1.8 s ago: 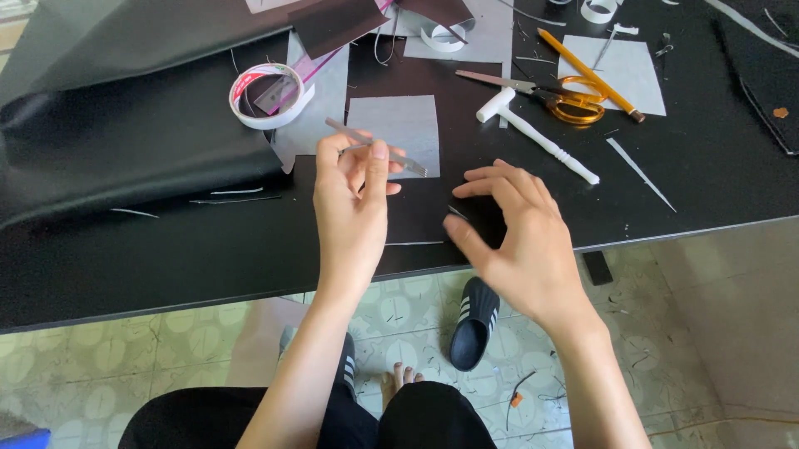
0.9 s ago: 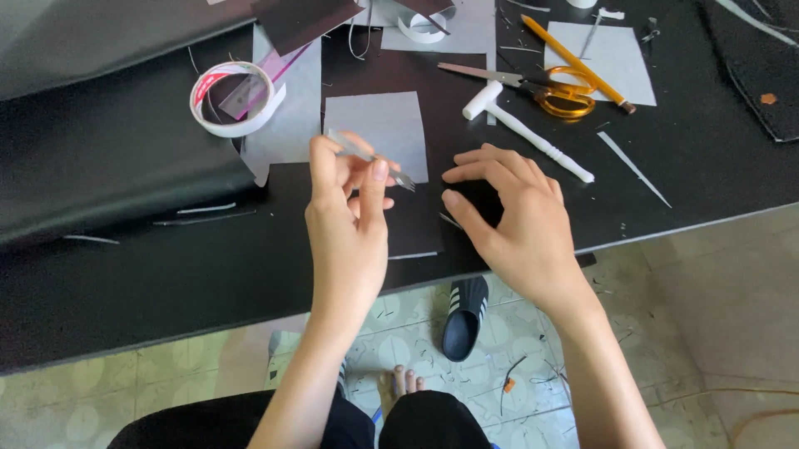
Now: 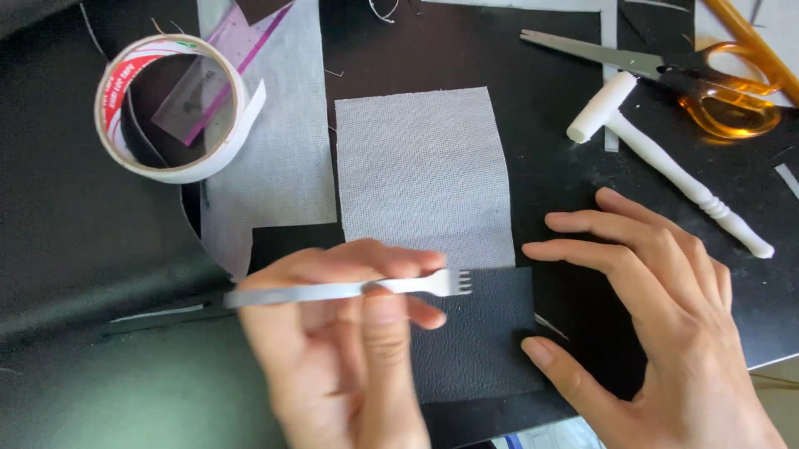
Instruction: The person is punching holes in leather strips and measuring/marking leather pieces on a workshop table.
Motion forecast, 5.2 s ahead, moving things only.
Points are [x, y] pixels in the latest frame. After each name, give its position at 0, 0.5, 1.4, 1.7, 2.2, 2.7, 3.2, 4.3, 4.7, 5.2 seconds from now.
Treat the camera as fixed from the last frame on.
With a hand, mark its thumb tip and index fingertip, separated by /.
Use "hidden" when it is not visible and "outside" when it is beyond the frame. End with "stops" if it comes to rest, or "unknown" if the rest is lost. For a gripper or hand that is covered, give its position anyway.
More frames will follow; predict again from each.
metal pronged stitching chisel: [350, 291] [230, 302] [224, 309] outside stops
black grained leather rectangle: [462, 337] [462, 337] [449, 336] [449, 341] [451, 338] [453, 343] [495, 361] outside outside outside
left hand: [381, 290]/[351, 273] [228, 333]/[225, 294] [346, 412]/[345, 323] [348, 415]/[346, 324] [357, 410]/[344, 318] [364, 410]/[364, 340] outside/[332, 414] unknown
right hand: [525, 339]/[527, 250] [528, 337]/[531, 261] [535, 340]/[540, 265] [534, 341]/[539, 264] [519, 392]/[525, 264] [527, 398]/[540, 310] [583, 400]/[590, 374] outside outside outside

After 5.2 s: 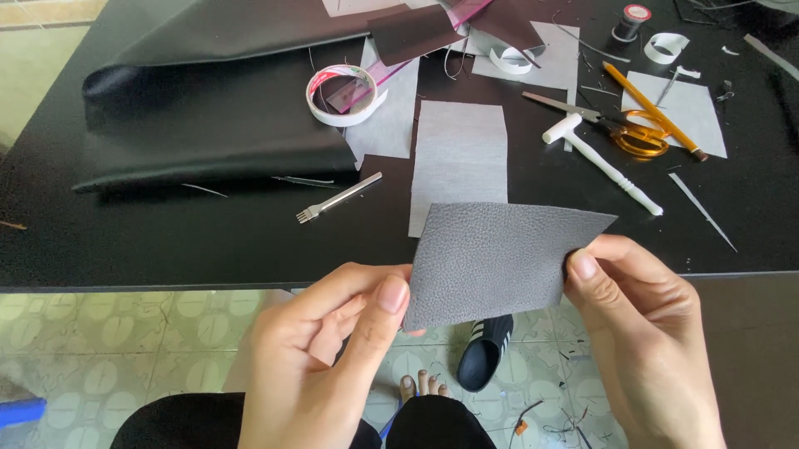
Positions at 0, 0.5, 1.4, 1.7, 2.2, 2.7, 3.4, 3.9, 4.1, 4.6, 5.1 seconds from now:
black grained leather rectangle: [498, 262] [500, 269] [480, 264] [479, 265] [488, 266] [483, 265] [484, 265] [484, 266] [486, 267] [488, 269] [492, 325]
left hand: [401, 290]/[428, 290] [409, 293]/[433, 294] [387, 277]/[402, 270] [386, 279]/[396, 271] [398, 280]/[410, 277] [394, 279]/[407, 279] [390, 277]/[402, 277] [392, 282]/[405, 280] [394, 282]/[410, 284] [402, 288]/[415, 289] [424, 300]/[432, 316]
right hand: [583, 269]/[577, 247] [582, 272]/[576, 247] [567, 273]/[550, 252] [567, 276]/[551, 253] [573, 272]/[557, 252] [571, 270]/[549, 251] [576, 275]/[555, 256] [575, 273]/[554, 251] [574, 272]/[553, 251] [571, 270]/[553, 254] [509, 325]/[493, 292]

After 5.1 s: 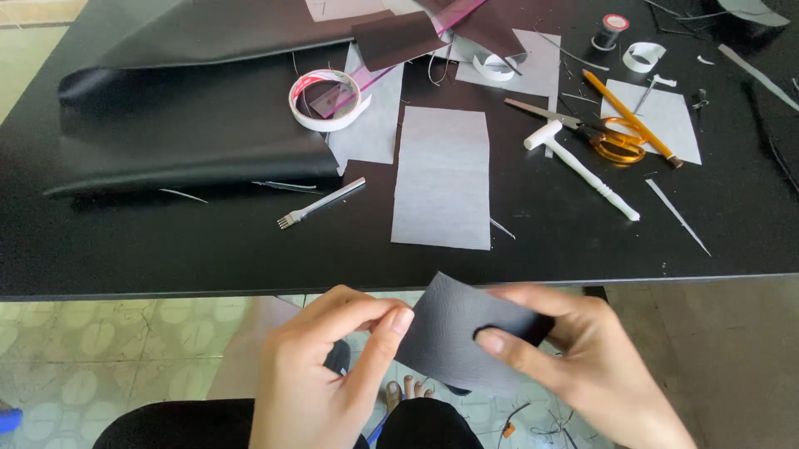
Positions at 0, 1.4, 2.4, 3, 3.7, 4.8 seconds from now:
black grained leather rectangle: [468, 334] [488, 324] [447, 284] [451, 279] [456, 199] [462, 205]
left hand: [398, 311]/[408, 327] [416, 335]/[427, 330] [398, 318]/[393, 325] [354, 306]/[382, 303] [293, 218]/[297, 193] unknown
right hand: [486, 334]/[472, 300] [505, 311]/[513, 334] [502, 304]/[491, 307] [504, 303]/[487, 306] [484, 202]/[511, 195] [644, 122]/[654, 131]

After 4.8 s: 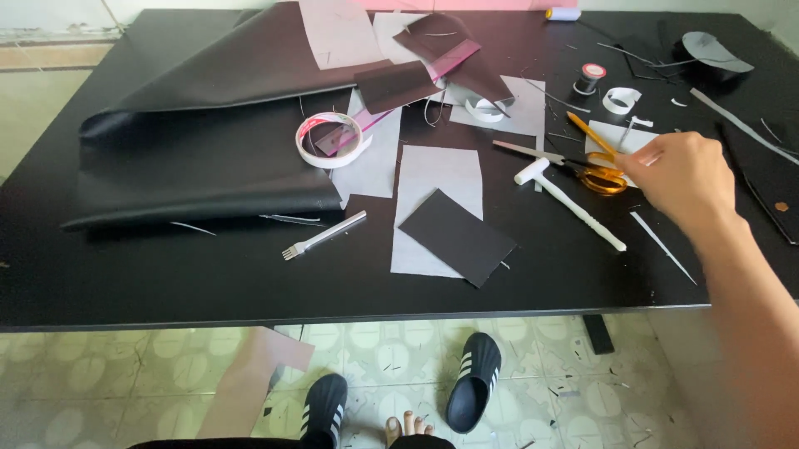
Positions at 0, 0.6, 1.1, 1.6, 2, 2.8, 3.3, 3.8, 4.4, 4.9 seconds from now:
metal pronged stitching chisel: [325, 236] [325, 236] [325, 236] [325, 236] [360, 209] [367, 224] stops
black grained leather rectangle: [458, 237] [458, 237] [458, 237] [458, 237] [474, 223] [489, 221] [488, 221] [494, 219] [496, 227] [475, 234]
yellow pencil: [603, 143] [637, 114] [547, 131] [517, 161] [519, 177] [549, 177] [562, 174] [589, 167] [594, 175] [559, 150]
transparent purple ruler: [381, 111] [381, 111] [381, 111] [381, 111] [381, 111] [432, 94] [442, 66] [412, 31] [409, 99] [407, 163]
white tape roll with red label: [330, 140] [330, 140] [330, 140] [330, 140] [330, 140] [330, 140] [358, 117] [315, 113] stops
dark leather rectangle: [396, 86] [396, 86] [396, 86] [396, 86] [396, 86] [434, 84] [433, 58] [422, 109] stops
right hand: [622, 158]/[631, 166] [639, 122]/[642, 128] [559, 141]/[532, 115] [445, 248]/[478, 214] [468, 254]/[487, 203] [490, 253]/[503, 200] [487, 254]/[514, 199] [492, 254]/[520, 204] [526, 215]/[528, 215] [496, 209]/[501, 189]

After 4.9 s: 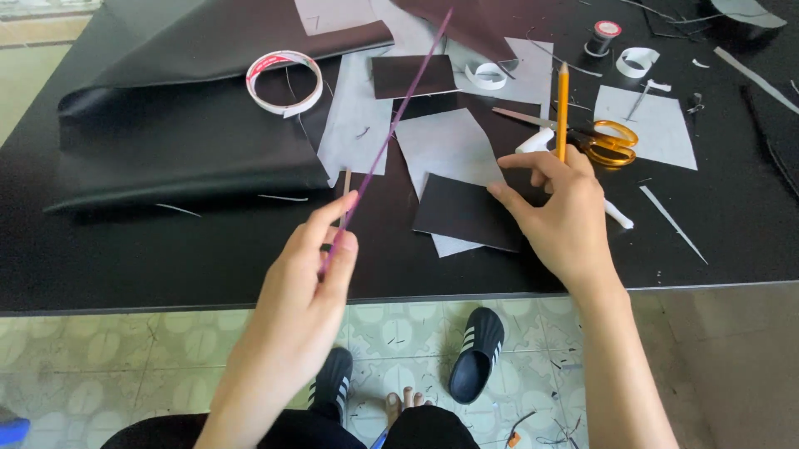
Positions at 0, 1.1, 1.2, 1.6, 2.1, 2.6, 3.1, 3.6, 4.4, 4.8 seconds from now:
yellow pencil: [562, 120] [597, 186] [600, 184] [585, 159] [584, 162] [591, 169] stops
transparent purple ruler: [390, 137] [407, 126] [407, 126] [394, 120] [386, 114] [383, 109] [395, 106] [404, 107] stops
left hand: [351, 240]/[356, 201] [432, 260]/[406, 246] [435, 260]/[406, 244] [430, 242]/[405, 231] [433, 229]/[407, 219] [431, 222]/[406, 204] [433, 222]/[411, 195] [434, 239]/[412, 203] [439, 235]/[418, 202] [434, 230]/[418, 206]
right hand: [494, 186]/[500, 164] [531, 229]/[532, 232] [529, 228]/[531, 221] [521, 202]/[519, 182] [519, 201]/[520, 183] [527, 206]/[528, 189] [528, 214]/[532, 190] [509, 223]/[531, 185] [519, 218]/[537, 181] [512, 215]/[532, 184]

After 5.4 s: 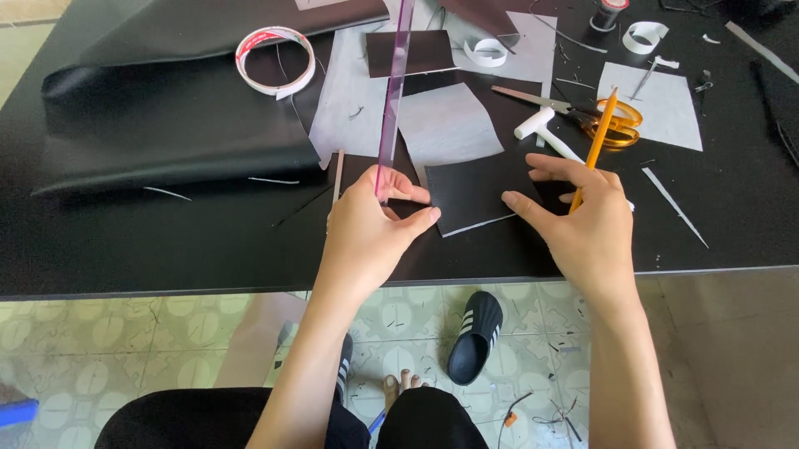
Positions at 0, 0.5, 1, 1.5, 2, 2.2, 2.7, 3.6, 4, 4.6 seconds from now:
metal pronged stitching chisel: [337, 188] [337, 188] [337, 188] [337, 188] [340, 176] [341, 171] [344, 159] [326, 177] stops
yellow pencil: [594, 148] [593, 148] [596, 149] [592, 147] [588, 138] stops
transparent purple ruler: [396, 90] [399, 89] [399, 88] [398, 90] [393, 93] [370, 113] [344, 131] stops
left hand: [428, 210]/[414, 192] [429, 211]/[415, 194] [430, 211]/[416, 194] [435, 212]/[419, 200] [405, 198]/[363, 145] [380, 188]/[351, 126] [374, 189]/[374, 159] [454, 222]/[446, 218] [451, 224]/[435, 228] [451, 225]/[438, 225]
right hand: [508, 206]/[531, 165] [507, 206]/[531, 166] [509, 206]/[534, 164] [498, 207]/[530, 160] [493, 208]/[529, 156] [492, 209]/[528, 157] [492, 208]/[529, 157] [492, 210]/[530, 157] [490, 209]/[525, 156] [497, 207]/[526, 155]

